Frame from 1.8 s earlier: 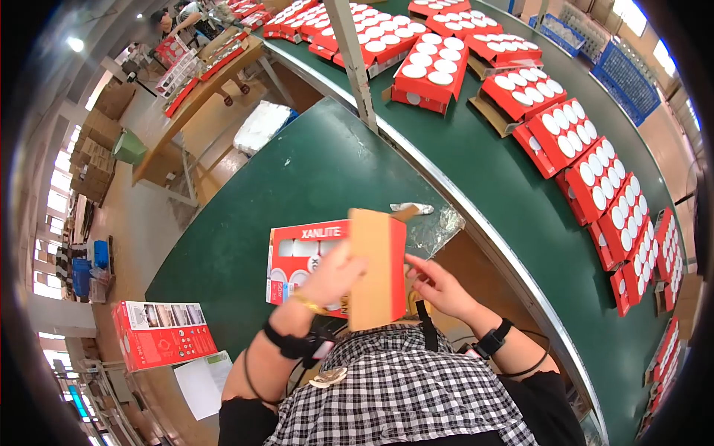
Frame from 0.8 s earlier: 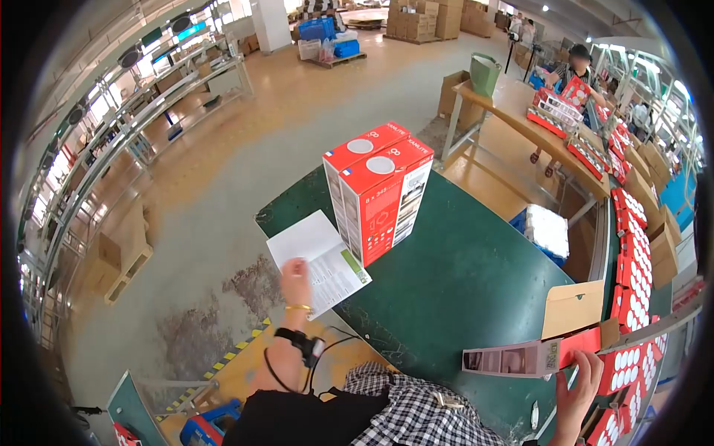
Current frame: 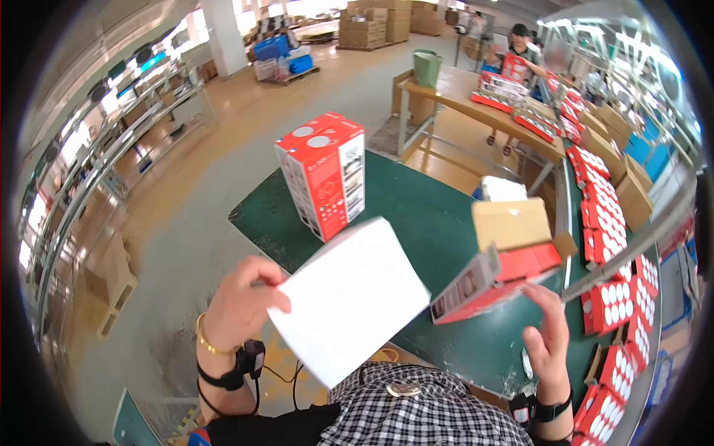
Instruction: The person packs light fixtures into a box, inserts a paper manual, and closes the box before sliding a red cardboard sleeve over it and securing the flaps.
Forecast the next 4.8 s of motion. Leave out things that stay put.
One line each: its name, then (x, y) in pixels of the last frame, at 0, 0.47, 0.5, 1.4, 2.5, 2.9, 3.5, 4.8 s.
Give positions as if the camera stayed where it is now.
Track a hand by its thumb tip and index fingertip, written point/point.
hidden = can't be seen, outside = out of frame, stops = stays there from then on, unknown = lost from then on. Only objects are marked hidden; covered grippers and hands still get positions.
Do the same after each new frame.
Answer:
red Xanlite product box: (496, 273) (496, 273) (496, 273) (496, 273) (490, 283) (490, 292) (522, 265) (526, 329)
red inner tray of light fixtures: (528, 263) (528, 263) (528, 263) (528, 263) (527, 270) (506, 280) hidden (529, 278)
white paper manual: (349, 299) (499, 392) (514, 386) (562, 349) (605, 316) (615, 284) (602, 295) (562, 294)
left hand: (276, 302)/(285, 307) (450, 417)/(465, 420) (451, 412)/(469, 415) (499, 361)/(519, 322) (512, 314)/(520, 293) (494, 313)/(503, 300) (506, 316)/(515, 310) (521, 314)/(530, 308)
right hand: (523, 331)/(531, 290) (539, 391)/(543, 381) (547, 396)/(554, 385) (566, 390)/(575, 374) (614, 331)/(608, 321) (618, 312)/(609, 298) (595, 335)/(588, 320) (577, 330)/(593, 304)

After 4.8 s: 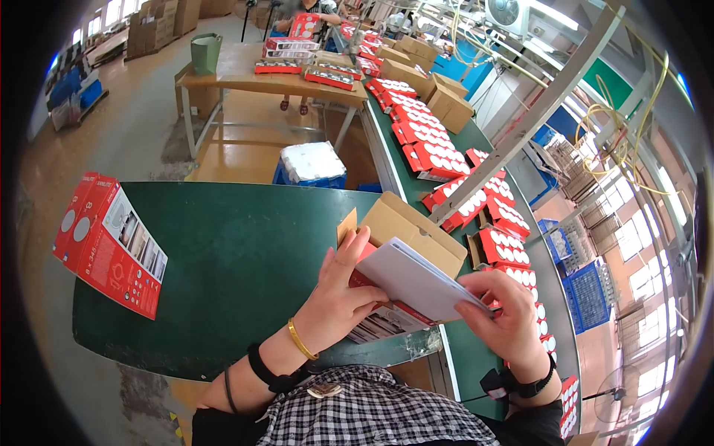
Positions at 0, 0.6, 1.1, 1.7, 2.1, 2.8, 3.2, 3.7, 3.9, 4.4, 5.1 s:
red Xanlite product box: (390, 301) (386, 297) (389, 298) (398, 308) (407, 310) (427, 291) (419, 288) (418, 293) (411, 301) (405, 317) (402, 331)
red inner tray of light fixtures: (364, 265) (385, 269) (386, 269) (402, 283) (405, 285) (425, 286) (426, 290) (419, 288) (407, 290) (427, 297) (408, 303)
white paper manual: (415, 281) (392, 297) (391, 292) (399, 309) (409, 321) (435, 326) (434, 330) (431, 327) hidden hidden hidden
left hand: (376, 307)/(382, 299) (377, 307)/(382, 300) (370, 304)/(383, 300) (380, 303)/(386, 300) (378, 311)/(382, 310) (392, 329)/(400, 322) (389, 345)/(393, 333) (386, 341)/(384, 341) (377, 343)/(367, 346) (398, 333)/(388, 327) (382, 318)/(382, 313)
right hand: (454, 309)/(462, 277) (409, 300)/(417, 297) (418, 303)/(420, 300) (420, 325)/(427, 321) (428, 327)/(423, 303) (451, 309)/(450, 268) (451, 310)/(449, 278) (453, 311)/(450, 278) (451, 313)/(448, 282) (438, 332)/(437, 324) (424, 331)/(424, 318)

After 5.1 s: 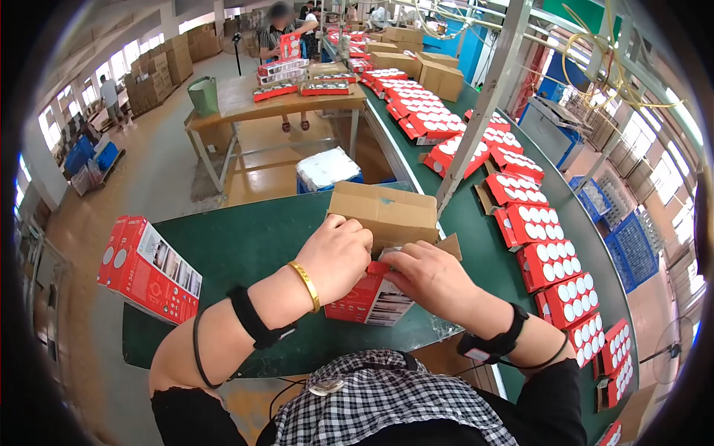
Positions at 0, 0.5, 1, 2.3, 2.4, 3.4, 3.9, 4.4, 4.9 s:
red Xanlite product box: (374, 279) (372, 278) (354, 261) (379, 249) (379, 249) (385, 259) (384, 267) (389, 275) (394, 281)
red inner tray of light fixtures: (378, 254) (359, 258) (351, 231) (384, 227) (385, 228) (395, 232) (393, 240) (394, 243) (400, 256)
left hand: (359, 271)/(357, 267) (321, 270)/(315, 245) (332, 212)/(324, 193) (366, 247)/(368, 240) (366, 246)/(369, 239) (378, 245)/(372, 236) (379, 256)/(375, 247) (386, 267)/(377, 258) (385, 277)/(377, 268)
right hand: (395, 278)/(390, 264) (394, 280)/(390, 272) (382, 245)/(370, 217) (430, 248)/(433, 220) (423, 248)/(438, 212) (429, 249)/(437, 216) (415, 271)/(410, 257) (421, 272)/(418, 261) (439, 236)/(440, 243)

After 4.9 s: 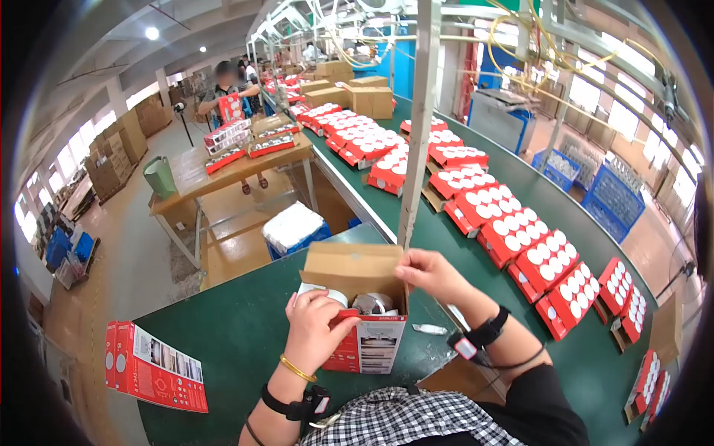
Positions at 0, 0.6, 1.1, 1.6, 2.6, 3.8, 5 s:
red Xanlite product box: (363, 326) (363, 335) (363, 336) (366, 345) (369, 372) (381, 388) (390, 406)
red inner tray of light fixtures: (363, 301) (360, 308) (359, 304) (352, 320) (363, 360) hidden hidden
left hand: (354, 324)/(344, 317) (358, 330)/(347, 322) (362, 332)/(351, 324) (356, 352)/(344, 340) (335, 392)/(329, 388) (349, 406)/(331, 407) (341, 402)/(344, 384)
right hand: (395, 272)/(399, 277) (387, 268)/(397, 263) (396, 298)/(392, 283) (405, 344)/(388, 326) (419, 365)/(404, 349) (428, 394)/(421, 381) (398, 430)/(369, 426)

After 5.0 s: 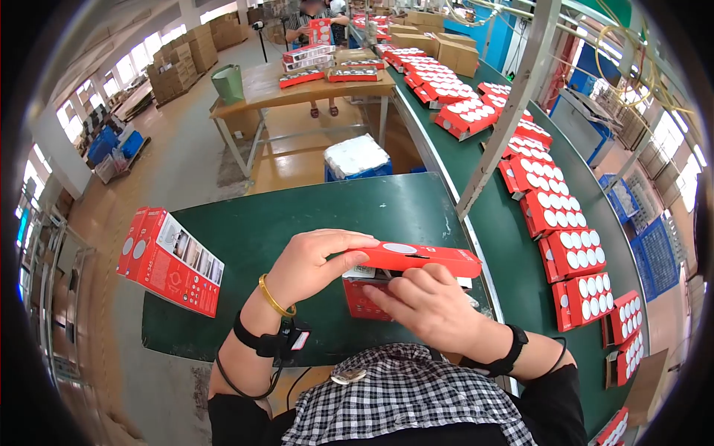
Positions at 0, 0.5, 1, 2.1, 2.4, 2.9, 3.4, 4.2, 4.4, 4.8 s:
red Xanlite product box: (404, 277) (391, 279) (365, 287) (422, 317) (436, 319) (445, 316) (420, 333) (415, 348) (418, 353) (409, 358)
left hand: (361, 257)/(370, 242) (366, 257)/(375, 244) (374, 263)/(383, 251) (366, 294)/(378, 280) (364, 299)/(377, 285) (368, 320)/(379, 302) (373, 327)/(380, 314) (378, 339)/(384, 327) stops
right hand: (401, 309)/(378, 289) (379, 304)/(369, 282) (375, 297)/(372, 287) (434, 342)/(428, 331) (471, 311)/(474, 291) (469, 324)/(472, 308) (426, 350)/(424, 339) (429, 355)/(429, 345) (430, 354)/(433, 345) (425, 344)/(442, 302)

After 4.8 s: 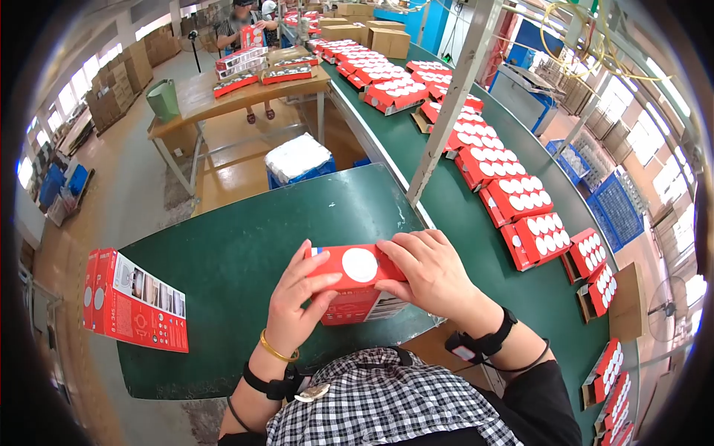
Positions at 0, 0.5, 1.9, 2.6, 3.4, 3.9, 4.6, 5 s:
red Xanlite product box: (359, 283) (363, 277) (368, 219) stops
red Xanlite product box: (142, 302) (142, 302) (135, 311) (271, 299) (289, 298) (290, 312) (294, 310) (288, 310)
small silver utility knife: hidden (432, 287) (412, 298) (308, 344) (303, 323) (322, 296) (305, 315) (297, 314)
left hand: (331, 294)/(336, 273) (324, 327)/(312, 296) (110, 331)/(87, 327) (249, 362)/(217, 342) (273, 365)/(243, 346) (231, 353)/(218, 327) (256, 343)/(248, 347) (257, 356)/(251, 361)
right hand: (379, 285)/(385, 241) (390, 238)/(391, 213) (409, 300)/(408, 297) (304, 338)/(297, 336) (299, 336)/(291, 320) (307, 322)/(295, 287) (298, 346)/(290, 298) (300, 346)/(292, 296)

